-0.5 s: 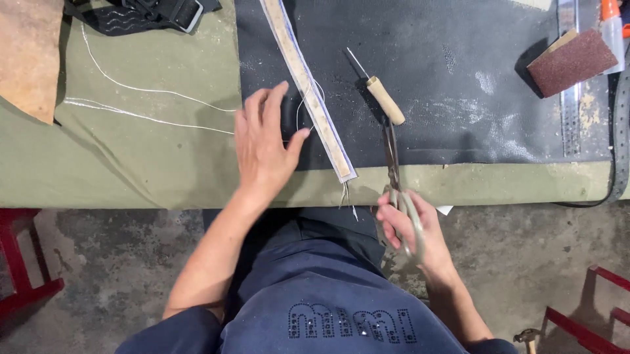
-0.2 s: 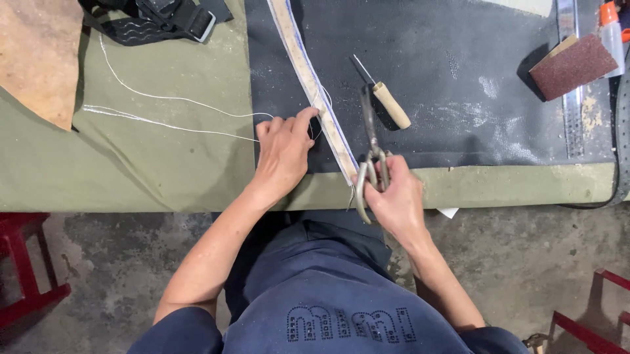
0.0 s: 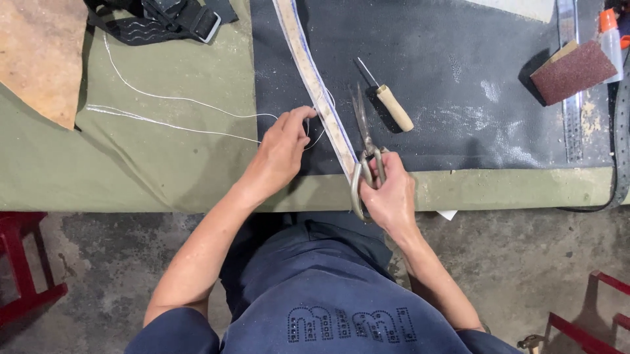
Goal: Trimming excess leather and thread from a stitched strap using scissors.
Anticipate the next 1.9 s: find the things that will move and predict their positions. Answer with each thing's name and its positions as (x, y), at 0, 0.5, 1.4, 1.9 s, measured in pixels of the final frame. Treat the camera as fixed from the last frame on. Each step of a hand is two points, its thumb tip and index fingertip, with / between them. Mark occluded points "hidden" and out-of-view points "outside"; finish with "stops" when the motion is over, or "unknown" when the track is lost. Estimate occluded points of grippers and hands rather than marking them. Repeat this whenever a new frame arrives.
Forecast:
large metal scissors: (367, 152) (386, 151) (379, 173) (386, 211)
stitched beige leather strap with blue edges: (317, 90) (315, 93) (308, 109) (313, 108)
long white thread: (210, 120) (210, 118) (186, 111) (186, 111)
left hand: (303, 140)/(313, 113) (309, 157)/(318, 124) (348, 175)/(341, 140) (351, 172)/(348, 142)
right hand: (358, 177)/(371, 170) (359, 173)/(378, 165) (354, 191)/(373, 183) (399, 226)/(375, 238)

